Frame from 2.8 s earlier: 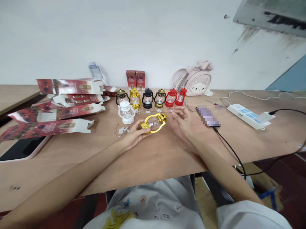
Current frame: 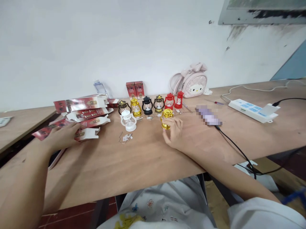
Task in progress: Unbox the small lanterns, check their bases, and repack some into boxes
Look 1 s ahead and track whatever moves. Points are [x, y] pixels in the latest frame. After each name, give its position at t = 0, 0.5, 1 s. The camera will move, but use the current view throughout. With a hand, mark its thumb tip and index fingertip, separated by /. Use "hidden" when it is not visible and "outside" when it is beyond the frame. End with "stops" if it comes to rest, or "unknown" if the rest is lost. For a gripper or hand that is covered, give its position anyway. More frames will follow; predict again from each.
open red cardboard lantern box: [82, 134] [85, 136] [110, 124]
left hand: [83, 136]/[83, 131] [89, 136]/[84, 132] [122, 135]/[122, 125]

